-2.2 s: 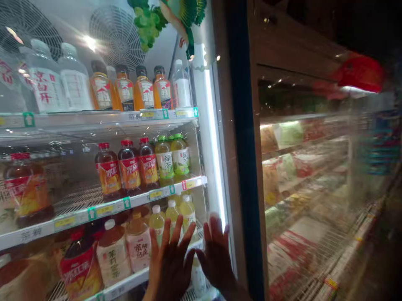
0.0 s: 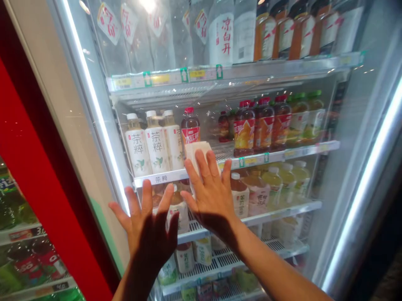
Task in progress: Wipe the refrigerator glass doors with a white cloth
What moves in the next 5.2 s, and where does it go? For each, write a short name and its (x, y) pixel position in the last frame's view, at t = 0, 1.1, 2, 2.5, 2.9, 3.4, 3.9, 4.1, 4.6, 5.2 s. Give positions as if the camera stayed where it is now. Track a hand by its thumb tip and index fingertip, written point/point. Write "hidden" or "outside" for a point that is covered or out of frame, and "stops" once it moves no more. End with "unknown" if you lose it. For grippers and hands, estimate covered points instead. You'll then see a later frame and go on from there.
white cloth: (199, 156) (321, 100) outside outside outside outside outside outside outside (401, 66)
left hand: (173, 213)/(171, 192) (371, 113)/outside (282, 51)/outside (191, 63)/(186, 11) (159, 50)/outside (151, 41)/outside (246, 21)/outside outside (383, 15)/outside (361, 98)/outside
right hand: (182, 193)/(186, 165) (315, 138)/(323, 104) (318, 43)/outside (220, 43)/outside (157, 29)/outside (155, 45)/outside (246, 57)/outside outside outside (371, 122)/outside

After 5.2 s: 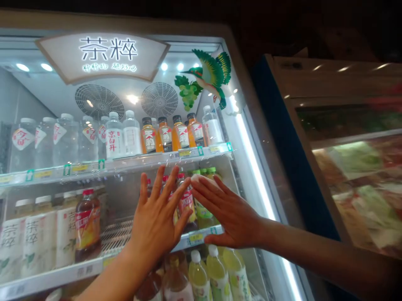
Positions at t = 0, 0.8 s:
white cloth: (199, 182) (127, 251)
left hand: (188, 203)/(190, 173) (92, 298)/(83, 264)
right hand: (199, 229)/(192, 178) outside/(118, 248)

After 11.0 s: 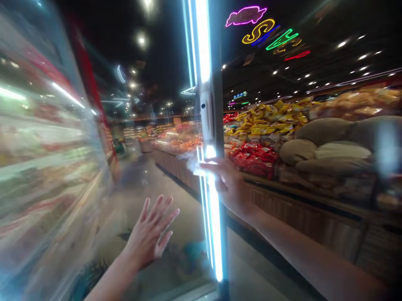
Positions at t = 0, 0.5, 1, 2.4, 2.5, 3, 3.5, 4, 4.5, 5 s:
white cloth: (196, 165) (152, 167) (149, 190) (116, 204) (125, 193) (169, 197) (193, 165) (158, 182) (99, 211) (65, 203)
left hand: (168, 228)/(179, 210) (119, 212)/(117, 193) (114, 199)/(109, 179) (90, 220)/(75, 205) (97, 219)/(83, 203) (148, 207)/(145, 190) (160, 201)/(160, 183) (129, 208)/(124, 190) (75, 230)/(60, 214) (35, 247)/(15, 230)
right hand: (197, 170)/(189, 159) (142, 201)/(136, 174) (138, 213)/(123, 187) (103, 230)/(96, 204) (111, 224)/(108, 198) (160, 207)/(166, 185) (177, 190)/(187, 169) (144, 202)/(152, 178) (82, 230)/(80, 202) (45, 246)/(31, 217)

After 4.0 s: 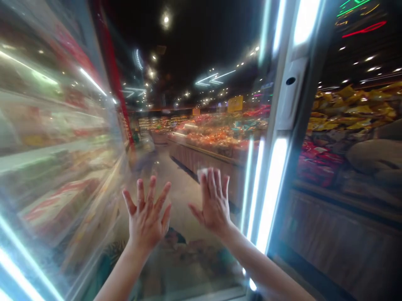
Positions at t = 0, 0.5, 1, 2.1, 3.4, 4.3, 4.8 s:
white cloth: (207, 177) (137, 204) (99, 191) (67, 209) (163, 154) (244, 99) (247, 126)
left hand: (168, 203)/(168, 184) (110, 221)/(96, 203) (71, 233)/(52, 215) (27, 237)/outside (127, 174)/(116, 150) (183, 158)/(193, 128) (182, 170)/(188, 145)
right hand: (186, 199)/(202, 172) (118, 222)/(118, 192) (81, 235)/(66, 203) (42, 246)/(15, 214) (144, 181)/(137, 136) (210, 144)/(240, 104) (212, 163)/(240, 129)

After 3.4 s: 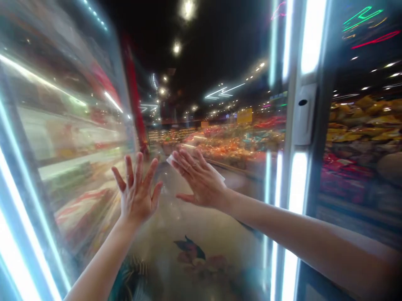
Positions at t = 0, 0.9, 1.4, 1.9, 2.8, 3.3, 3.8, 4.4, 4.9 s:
white cloth: (193, 166) (265, 119) (268, 141) (178, 188) (168, 204) (130, 244) (115, 252) (151, 254) (132, 240)
left hand: (159, 183)/(156, 162) (208, 169)/(222, 144) (208, 181)/(216, 159) (178, 237)/(165, 204) (188, 211)/(187, 192) (130, 216)/(125, 200) (116, 229)/(106, 214) (162, 237)/(158, 228) (127, 223)/(119, 208)
right hand: (174, 189)/(174, 150) (234, 157)/(263, 124) (236, 174)/(262, 144) (176, 211)/(186, 187) (202, 206)/(209, 186) (187, 219)/(192, 200) (185, 219)/(190, 201) (207, 223)/(213, 205) (208, 227)/(213, 210)

